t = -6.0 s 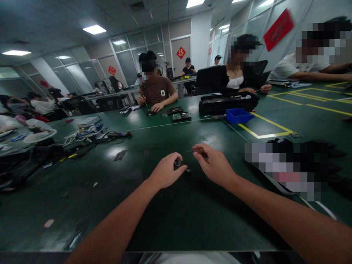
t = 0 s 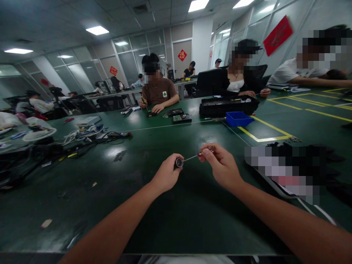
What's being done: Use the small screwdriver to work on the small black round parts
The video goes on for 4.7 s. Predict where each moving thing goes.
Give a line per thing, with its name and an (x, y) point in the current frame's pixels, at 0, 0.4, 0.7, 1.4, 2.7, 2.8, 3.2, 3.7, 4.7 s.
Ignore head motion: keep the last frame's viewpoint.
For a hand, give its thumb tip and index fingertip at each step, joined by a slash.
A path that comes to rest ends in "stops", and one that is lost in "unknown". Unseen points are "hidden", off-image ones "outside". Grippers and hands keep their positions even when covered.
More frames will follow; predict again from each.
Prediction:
right hand: (203, 150)/(199, 151) (199, 153)/(197, 152) (198, 155)/(196, 155) (204, 144)/(201, 148) (200, 153)/(197, 153) (200, 153)/(197, 153) (200, 153)/(196, 153) (199, 153)/(196, 157) (202, 146)/(200, 150)

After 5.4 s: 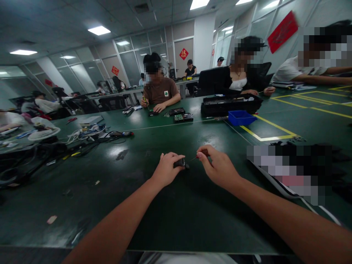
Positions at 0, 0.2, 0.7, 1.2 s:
small black cylindrical part: (179, 163) (173, 156) (176, 164) (170, 159)
left hand: (182, 166)/(185, 157) (178, 159)/(177, 151) (181, 166)/(183, 161) (176, 159)/(176, 159)

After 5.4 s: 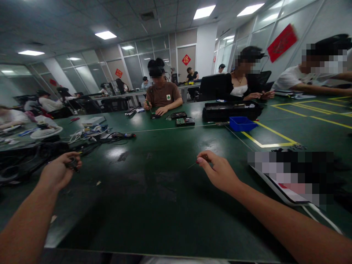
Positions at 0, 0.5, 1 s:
small black cylindrical part: (73, 164) (152, 151) (184, 165)
left hand: (75, 163)/(79, 156) (154, 148)/(159, 143) (187, 170)/(190, 162)

